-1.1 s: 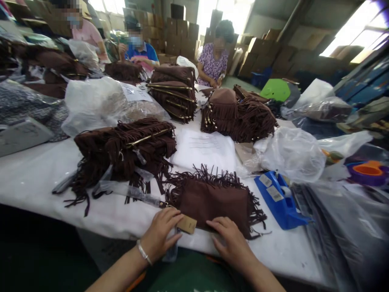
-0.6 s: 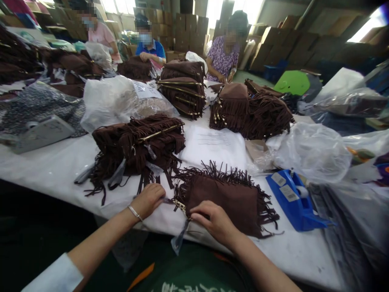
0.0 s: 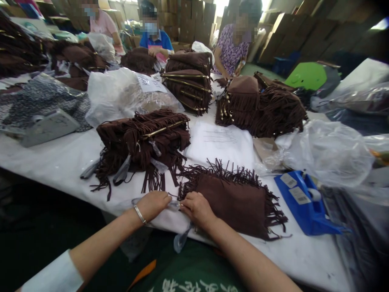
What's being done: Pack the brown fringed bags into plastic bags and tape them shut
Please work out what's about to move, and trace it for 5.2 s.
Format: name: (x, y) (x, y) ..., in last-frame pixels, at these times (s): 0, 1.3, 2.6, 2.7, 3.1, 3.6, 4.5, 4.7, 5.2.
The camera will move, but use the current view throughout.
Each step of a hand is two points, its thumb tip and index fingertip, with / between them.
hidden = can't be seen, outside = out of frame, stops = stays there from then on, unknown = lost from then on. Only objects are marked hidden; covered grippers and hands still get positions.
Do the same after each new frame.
left hand: (167, 203)/(169, 202) (182, 206)/(177, 214) (192, 232)/(187, 231) (195, 229)/(186, 230) (193, 216)/(191, 222) (201, 208)/(197, 219) (207, 237)/(197, 237) (218, 230)/(214, 231) (173, 225)/(180, 220)
right hand: (180, 208)/(180, 206) (189, 201)/(188, 202) (210, 234)/(207, 224) (211, 232)/(207, 227) (198, 234)/(195, 237) (213, 217)/(208, 205) (208, 221)/(202, 205) (208, 221)/(202, 204) (204, 227)/(197, 212)

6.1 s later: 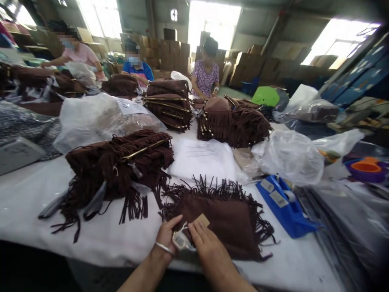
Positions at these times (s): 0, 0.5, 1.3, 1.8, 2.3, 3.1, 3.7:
brown fringed bag: (218, 223) (220, 226) (223, 223) (221, 224) (214, 227) (216, 213) (218, 219)
left hand: (184, 214)/(186, 212) (214, 231)/(217, 217) (233, 240)/(258, 237) (234, 256)/(256, 255) (171, 200)/(171, 206) (207, 175)/(212, 182) (206, 247)/(215, 247)
right hand: (200, 241)/(190, 226) (194, 275)/(192, 241) (270, 244)/(256, 235) (278, 220)/(256, 206) (289, 221)/(268, 218) (234, 178)/(224, 190) (248, 219)/(229, 221)

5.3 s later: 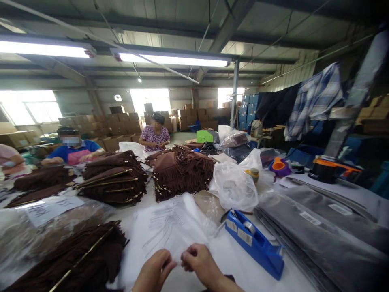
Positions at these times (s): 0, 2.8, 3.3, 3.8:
brown fringed bag: (222, 286) hidden hidden outside
translucent plastic bag: (167, 239) hidden hidden outside

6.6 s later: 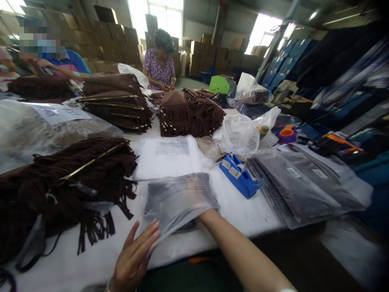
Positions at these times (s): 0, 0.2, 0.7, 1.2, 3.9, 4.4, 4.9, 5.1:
brown fringed bag: hidden (180, 207) (179, 204) (180, 201) (174, 204) stops
translucent plastic bag: (179, 204) (179, 217) (180, 214) (180, 207) (174, 202) (170, 208) stops
piece of clear tape: hidden hidden hidden hidden (250, 176) (202, 196) (196, 192) (199, 202)
left hand: (149, 250)/(160, 237) (143, 265)/(156, 253) (138, 264)/(160, 253) (146, 245)/(153, 239) (184, 215)/(178, 214) (180, 211)/(177, 216) stops

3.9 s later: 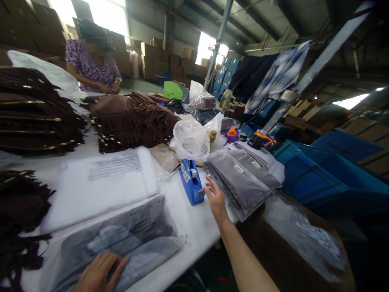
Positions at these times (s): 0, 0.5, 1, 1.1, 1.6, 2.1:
brown fringed bag: (115, 250) (113, 253) (111, 256) (110, 256) (109, 257) (89, 270)
translucent plastic bag: (115, 247) (109, 260) (107, 264) (106, 263) (106, 263) (86, 277)
piece of clear tape: (204, 185) (148, 231) (144, 224) (148, 237) (154, 226) hidden
left hand: (129, 262)/(122, 262) (123, 259)/(120, 267) (123, 261)/(120, 269) (124, 261)/(119, 269) (123, 261)/(119, 268) (115, 283)/(120, 269)
right hand: (207, 189)/(208, 179) (158, 244)/(148, 217) (144, 237)/(141, 222) (143, 245)/(150, 243) (149, 230)/(160, 218) (138, 268)/(135, 245)

